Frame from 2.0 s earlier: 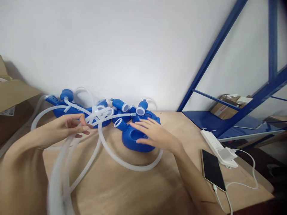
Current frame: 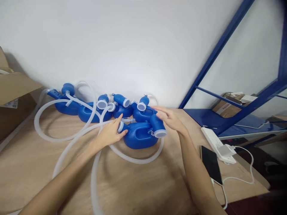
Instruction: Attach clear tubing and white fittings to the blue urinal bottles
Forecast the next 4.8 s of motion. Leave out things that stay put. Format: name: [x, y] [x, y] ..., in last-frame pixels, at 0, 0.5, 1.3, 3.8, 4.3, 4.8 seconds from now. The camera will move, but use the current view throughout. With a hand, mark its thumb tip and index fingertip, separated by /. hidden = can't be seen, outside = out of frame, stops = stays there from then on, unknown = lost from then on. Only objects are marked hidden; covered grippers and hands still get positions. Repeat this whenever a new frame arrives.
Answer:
blue urinal bottle: [139, 137] [139, 137] [138, 139] [143, 139] [144, 143] [144, 144]
clear tube with white cap: [94, 173] [95, 171] [73, 179] hidden [117, 177] [71, 123]
left hand: [127, 129]/[124, 115] [129, 131]/[127, 123] [124, 128]/[123, 122] unknown
right hand: [157, 113]/[151, 108] [153, 144]/[150, 136] [148, 143]/[150, 138] [155, 138]/[155, 131] [159, 132]/[165, 120] [163, 136]/[165, 122]

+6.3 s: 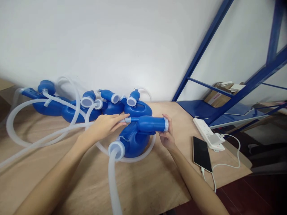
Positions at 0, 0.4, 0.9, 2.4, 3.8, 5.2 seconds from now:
blue funnel cup with white rim: [152, 124] [153, 124] [152, 125] [141, 116] [146, 112] [151, 112]
clear tube with white cap: [47, 140] [47, 130] [50, 136] [15, 150] [28, 143] [31, 146]
left hand: [125, 123]/[129, 114] [122, 121]/[128, 114] [123, 122]/[130, 116] [111, 116]/[106, 129] [120, 118]/[122, 114] [121, 121]/[122, 121]
right hand: [161, 134]/[162, 115] [160, 134]/[163, 117] [161, 133]/[162, 116] [139, 123]/[151, 110] [147, 114]/[157, 101] [151, 116]/[161, 101]

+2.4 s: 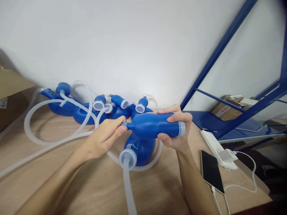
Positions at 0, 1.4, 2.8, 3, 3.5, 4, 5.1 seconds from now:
blue funnel cup with white rim: [156, 125] [161, 122] [166, 122] [164, 125] [168, 134] [170, 116] [172, 114]
clear tube with white cap: [49, 148] [55, 143] [59, 146] [61, 141] [77, 151] [65, 146] [63, 147]
left hand: [128, 123]/[121, 135] [133, 125]/[134, 121] [136, 128]/[135, 128] [136, 131]/[132, 137] [142, 130]/[130, 145] [129, 121]/[126, 127] [122, 115]/[121, 126]
right hand: [154, 132]/[167, 121] [162, 124]/[173, 112] [166, 127]/[176, 113] [164, 131]/[175, 117] [160, 148]/[174, 130] [168, 118]/[185, 111] [181, 117]/[190, 106]

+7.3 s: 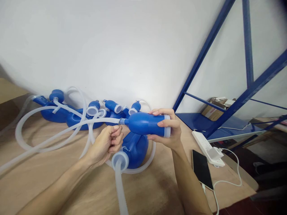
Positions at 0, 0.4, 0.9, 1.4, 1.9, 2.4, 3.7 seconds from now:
blue urinal bottle: [135, 150] [135, 150] [135, 150] [135, 150] [135, 150] [135, 150] [126, 158]
blue funnel cup with white rim: [147, 124] [147, 129] [142, 130] [140, 130] [141, 131] [146, 122] [133, 134]
clear tube with white cap: [54, 139] [51, 139] [49, 139] [48, 138] [47, 138] [50, 144] [40, 151]
left hand: [122, 125]/[111, 136] [119, 124]/[107, 136] [121, 125]/[109, 138] [117, 124]/[109, 137] [120, 124]/[110, 136] [119, 132]/[118, 116] [113, 125]/[111, 124]
right hand: [145, 138]/[157, 127] [143, 144]/[155, 145] [140, 145]/[149, 143] [139, 144]/[147, 144] [140, 145]/[148, 145] [150, 126]/[159, 114] [133, 152]/[128, 141]

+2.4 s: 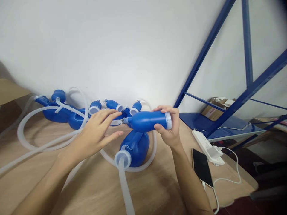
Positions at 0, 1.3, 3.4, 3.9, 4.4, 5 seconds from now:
blue urinal bottle: [135, 149] [127, 157] [169, 123] [167, 118] stops
blue funnel cup with white rim: [149, 121] [135, 133] [176, 113] [175, 109] stops
clear tube with white cap: [54, 143] [45, 149] [121, 62] [118, 89] [115, 95] [115, 95]
blue urinal bottle: [79, 119] [79, 119] [79, 119] [79, 119] [79, 119] [64, 127]
clear tube with white cap: [20, 131] [20, 131] [20, 131] [20, 131] [20, 131] outside
clear tube with white cap: [136, 169] [136, 169] [136, 169] [136, 169] [136, 169] [134, 154]
left hand: [122, 130]/[121, 116] [116, 124]/[113, 123] [119, 79]/[117, 82] [57, 119]/[61, 111] [56, 125]/[52, 119] [68, 116]/[59, 111]
right hand: [152, 125]/[161, 113] [134, 151]/[130, 140] [170, 116]/[179, 116] [169, 122]/[180, 120] [146, 155]/[143, 145] [155, 148]/[150, 142]

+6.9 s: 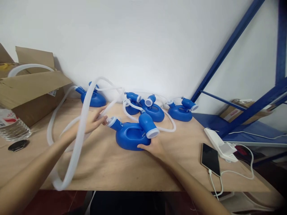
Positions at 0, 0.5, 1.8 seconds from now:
blue urinal bottle: [132, 137] [137, 136] [137, 140]
clear tube with white cap: [80, 137] [75, 128] [124, 160]
blue funnel cup with white rim: [148, 125] [155, 124] [158, 130]
left hand: [107, 116]/[108, 106] [86, 108]/[79, 99] [132, 120]/[130, 119]
right hand: [137, 146]/[146, 125] [143, 143]/[147, 129] [145, 147]/[147, 134]

